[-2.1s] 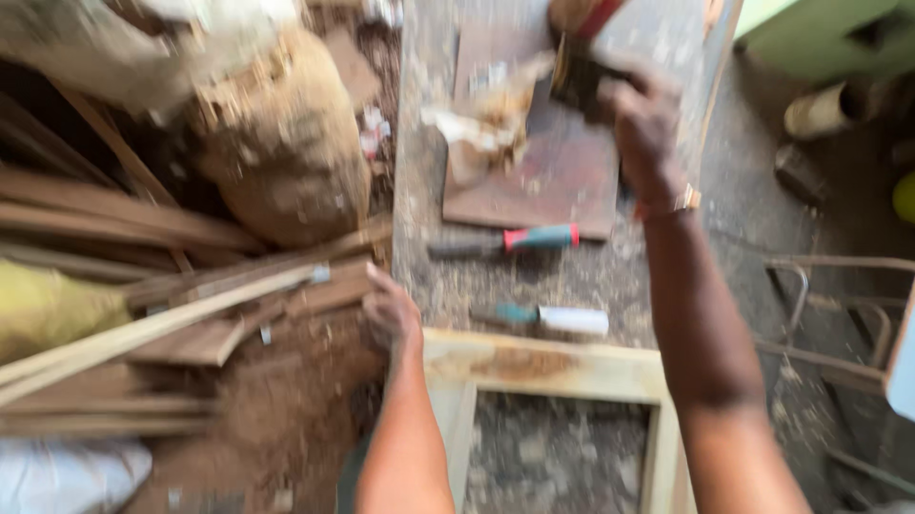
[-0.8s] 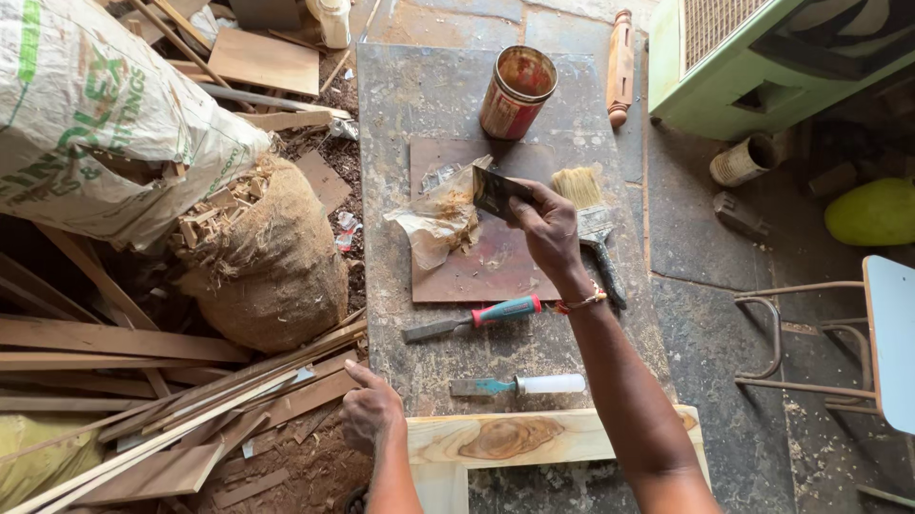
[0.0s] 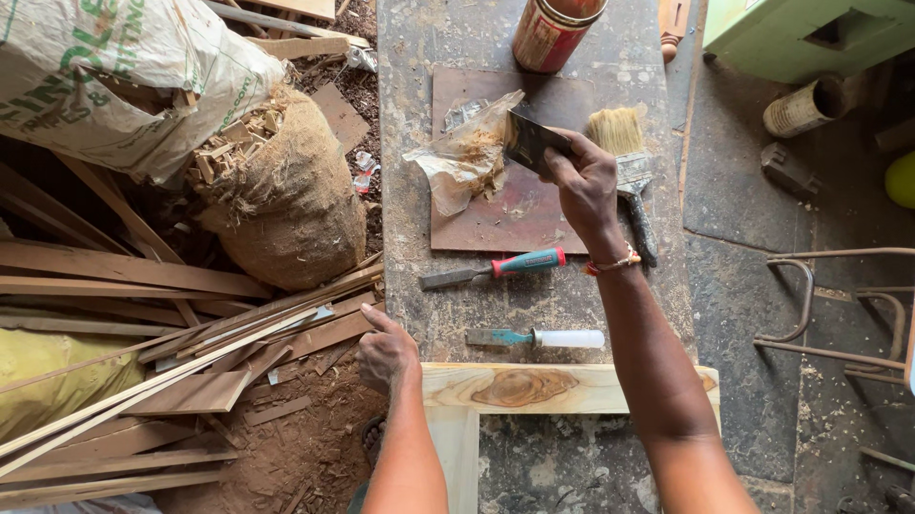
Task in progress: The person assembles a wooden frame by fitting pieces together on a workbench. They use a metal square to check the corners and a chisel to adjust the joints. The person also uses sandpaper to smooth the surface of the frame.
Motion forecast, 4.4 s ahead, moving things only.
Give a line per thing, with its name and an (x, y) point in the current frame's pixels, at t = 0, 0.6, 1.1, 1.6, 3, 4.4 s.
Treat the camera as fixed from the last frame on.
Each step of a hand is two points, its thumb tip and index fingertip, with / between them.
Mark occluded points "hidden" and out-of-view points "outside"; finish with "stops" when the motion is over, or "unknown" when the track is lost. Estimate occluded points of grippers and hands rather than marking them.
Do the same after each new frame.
flat metal putty scraper: (533, 144) (530, 199) (528, 198) (518, 193) (549, 174) (541, 226)
right hand: (551, 150)/(543, 132) (538, 226)/(520, 213) (541, 203)/(532, 206) (516, 196)/(516, 189) (573, 155)/(544, 151) (557, 232)/(535, 223)

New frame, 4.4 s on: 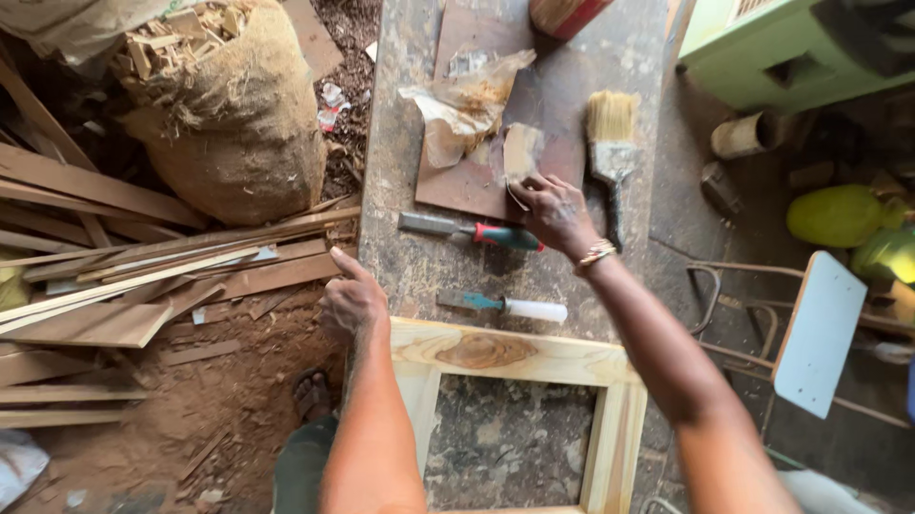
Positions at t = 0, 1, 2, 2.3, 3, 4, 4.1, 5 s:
flat metal putty scraper: (520, 196) (510, 177) (514, 198) (512, 148) (562, 146) (535, 178) (556, 181) (512, 381)
left hand: (332, 248)/(362, 296) (333, 251)/(357, 294) (334, 252)/(359, 295) (334, 255)/(360, 297) (334, 253)/(361, 294) (330, 253)/(356, 296) (329, 254)/(353, 296) (310, 248)/(329, 287)
right hand: (535, 204)/(515, 191) (536, 163)/(502, 168) (544, 190)/(515, 192) (538, 134)/(510, 136) (565, 129)/(550, 139) (554, 180)/(527, 178) (566, 191)/(547, 175) (504, 398)/(497, 369)

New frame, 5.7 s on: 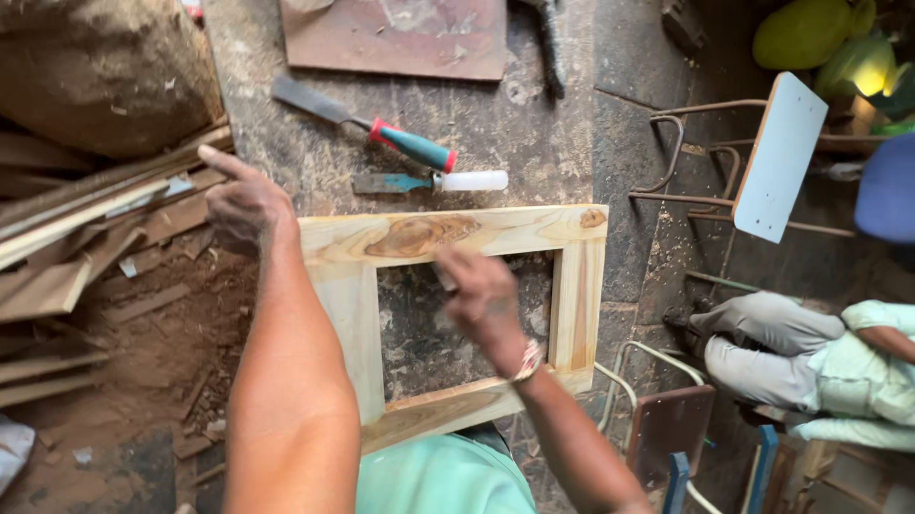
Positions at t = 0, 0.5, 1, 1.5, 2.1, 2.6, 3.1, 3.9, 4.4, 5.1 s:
flat metal putty scraper: (449, 271) (459, 281) (425, 277) (428, 276) (402, 267) (421, 253) (452, 261) (394, 251) (478, 406) outside
left hand: (198, 144)/(257, 195) (203, 150)/(258, 200) (204, 146)/(262, 197) (203, 150)/(252, 195) (211, 152)/(269, 199) (208, 150)/(255, 194) (211, 158)/(264, 204) (214, 149)/(261, 200) (213, 118)/(259, 177) (259, 284)/(266, 253)
right hand: (460, 276)/(434, 252) (471, 281)/(452, 259) (447, 295)/(422, 264) (446, 299)/(418, 263) (411, 280)/(398, 250) (418, 279)/(409, 251) (472, 282)/(450, 243) (399, 265)/(394, 232) (477, 417)/(488, 386) outside/(448, 513)

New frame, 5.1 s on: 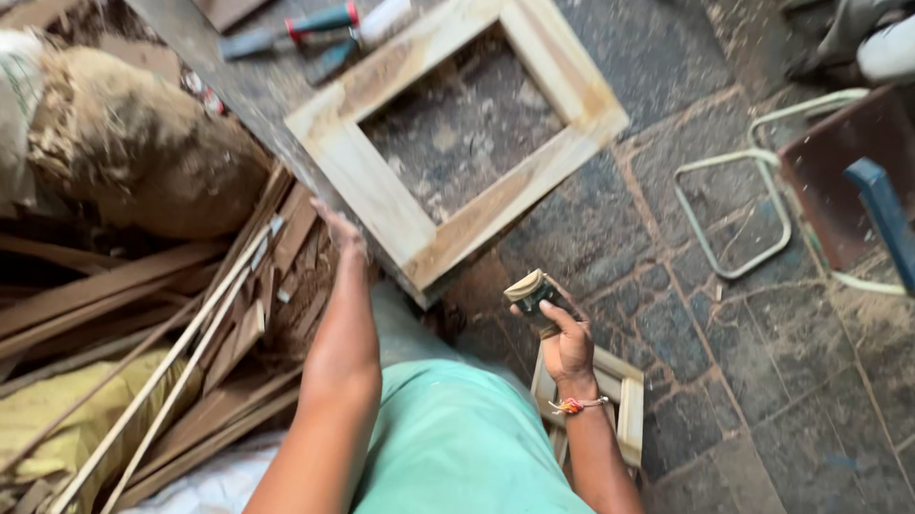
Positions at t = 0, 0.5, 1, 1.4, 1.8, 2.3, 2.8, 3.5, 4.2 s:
flat metal putty scraper: (535, 297) (526, 279) (450, 280) (487, 247) (441, 281) (500, 245) (467, 275) (462, 277) (506, 251)
left hand: (304, 190)/(313, 187) (319, 202)/(328, 221) (317, 199)/(326, 220) (314, 208)/(350, 230) (333, 206)/(335, 234) (325, 209)/(318, 234) (312, 211)/(350, 230) (324, 204)/(313, 231) (310, 216)/(351, 239)
right hand: (545, 304)/(540, 279) (538, 287)/(535, 264) (455, 307)/(435, 281) (493, 251)/(481, 241) (455, 290)/(435, 275) (503, 262)/(493, 240) (475, 295)/(465, 277) (476, 287)/(457, 266) (518, 262)/(506, 240)

